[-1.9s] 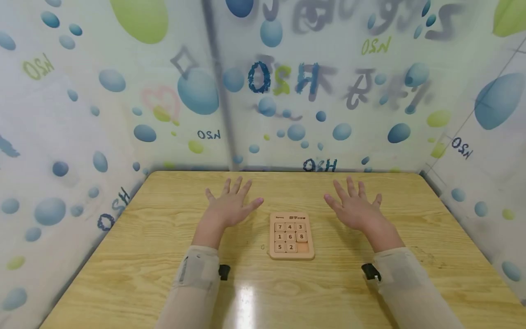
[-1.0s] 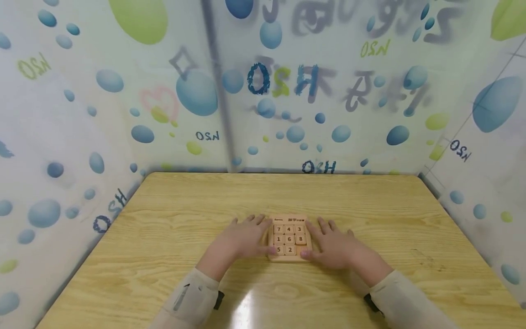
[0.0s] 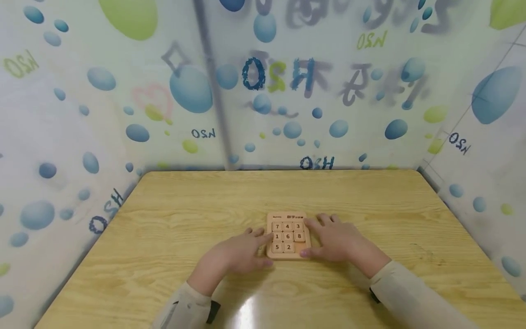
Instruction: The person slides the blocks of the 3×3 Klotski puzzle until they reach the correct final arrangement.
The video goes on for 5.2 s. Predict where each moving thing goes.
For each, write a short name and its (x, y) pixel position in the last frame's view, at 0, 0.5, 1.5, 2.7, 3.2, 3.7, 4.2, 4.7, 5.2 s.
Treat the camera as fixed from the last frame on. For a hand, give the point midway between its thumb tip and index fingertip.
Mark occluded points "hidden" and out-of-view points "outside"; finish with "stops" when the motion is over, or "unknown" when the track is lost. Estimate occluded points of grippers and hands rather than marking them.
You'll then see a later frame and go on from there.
wooden tile numbered 3: (298, 227) (298, 227) (298, 227) (298, 227) (298, 227) (296, 227) (297, 237) stops
wooden tile numbered 8: (299, 236) (299, 236) (299, 236) (297, 245) stops
left hand: (270, 247) (274, 250) (287, 244) (300, 265) (300, 263) (298, 243) (299, 256) (282, 243) (294, 240)

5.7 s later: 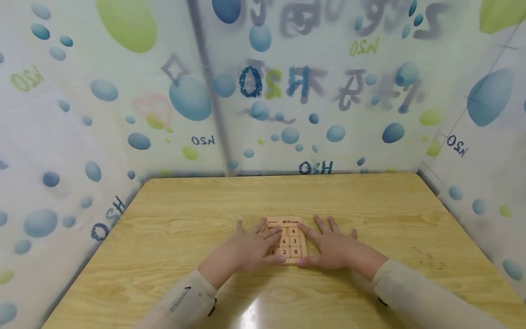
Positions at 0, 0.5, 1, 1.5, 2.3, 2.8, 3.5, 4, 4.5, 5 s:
wooden tile numbered 2: (284, 252) (284, 252) (284, 252) (284, 252) (284, 245) (284, 240) stops
wooden tile numbered 6: (284, 241) (284, 241) (284, 241) (272, 241) stops
wooden tile numbered 8: (296, 251) (296, 251) (296, 251) (296, 251) (296, 251) (296, 251) (283, 251) hidden hidden hidden
left hand: (280, 245) (274, 257) (281, 253) (273, 257) (294, 254) (288, 263) (289, 273) (301, 269) (302, 252) (295, 250)

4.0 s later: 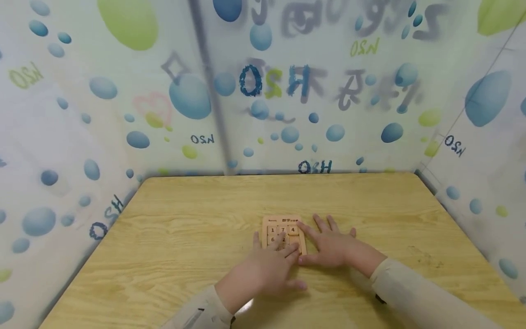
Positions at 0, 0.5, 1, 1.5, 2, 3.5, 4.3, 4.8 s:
wooden tile numbered 4: (293, 229) (294, 238) (294, 240) (294, 240) (293, 240) (283, 239) stops
wooden tile numbered 7: (283, 229) (283, 229) (283, 231) (293, 234) (293, 234) (293, 234) (294, 239) (293, 229)
left hand: (301, 267) (301, 251) (295, 249) (293, 263) (298, 257) (287, 266) (299, 258) (297, 264)

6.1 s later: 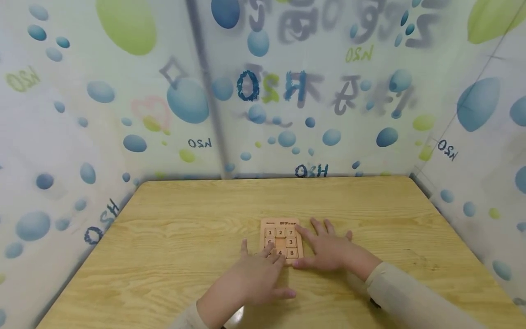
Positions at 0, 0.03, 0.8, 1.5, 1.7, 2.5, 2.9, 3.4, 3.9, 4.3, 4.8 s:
wooden tile numbered 2: (280, 232) (280, 232) (280, 232) (280, 232) (280, 232) (280, 232) (280, 232) (280, 232) (280, 232) (280, 232) (269, 232)
wooden tile numbered 6: (270, 242) (270, 242) (270, 242) (270, 242) hidden hidden hidden (272, 242) (281, 242) hidden hidden
left hand: (288, 273) (289, 272) (281, 260) (298, 261) (288, 261) (298, 252) (291, 262) (289, 265) (281, 259) (286, 245) (298, 246)

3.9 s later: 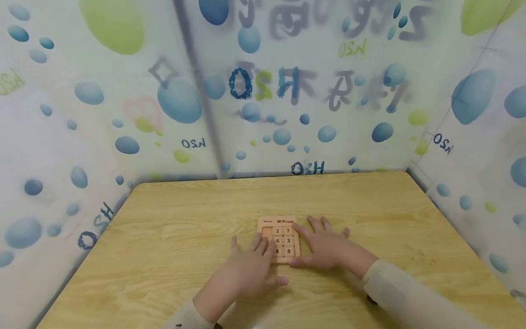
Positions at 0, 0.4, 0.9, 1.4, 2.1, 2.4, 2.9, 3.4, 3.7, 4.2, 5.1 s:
wooden tile numbered 2: (278, 231) (275, 232) (263, 230) stops
wooden tile numbered 3: (288, 241) (288, 241) (288, 241) (288, 241) (287, 231) (287, 231) (285, 231) (275, 231) stops
wooden tile numbered 7: (288, 231) (288, 231) (285, 231) (277, 231) (277, 231) (277, 238) stops
left hand: (278, 259) (282, 245) (294, 245) (295, 255) (293, 263) (285, 249) (290, 248) (266, 255) (270, 267) (264, 259) (270, 250)

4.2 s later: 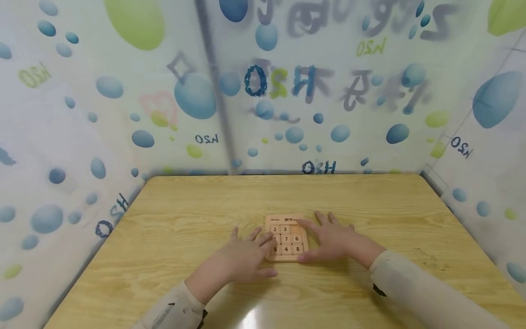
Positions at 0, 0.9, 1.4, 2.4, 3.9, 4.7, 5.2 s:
wooden tile numbered 3: (285, 229) (285, 229) (295, 229) stops
wooden tile numbered 4: (286, 249) (286, 249) (286, 249) (286, 249) (276, 248) stops
wooden tile numbered 5: (275, 249) (275, 249) (275, 249) (275, 249) (275, 249) (278, 238) (287, 237)
left hand: (275, 257) (281, 247) (303, 250) (282, 247) (280, 259) (285, 253) (276, 263)

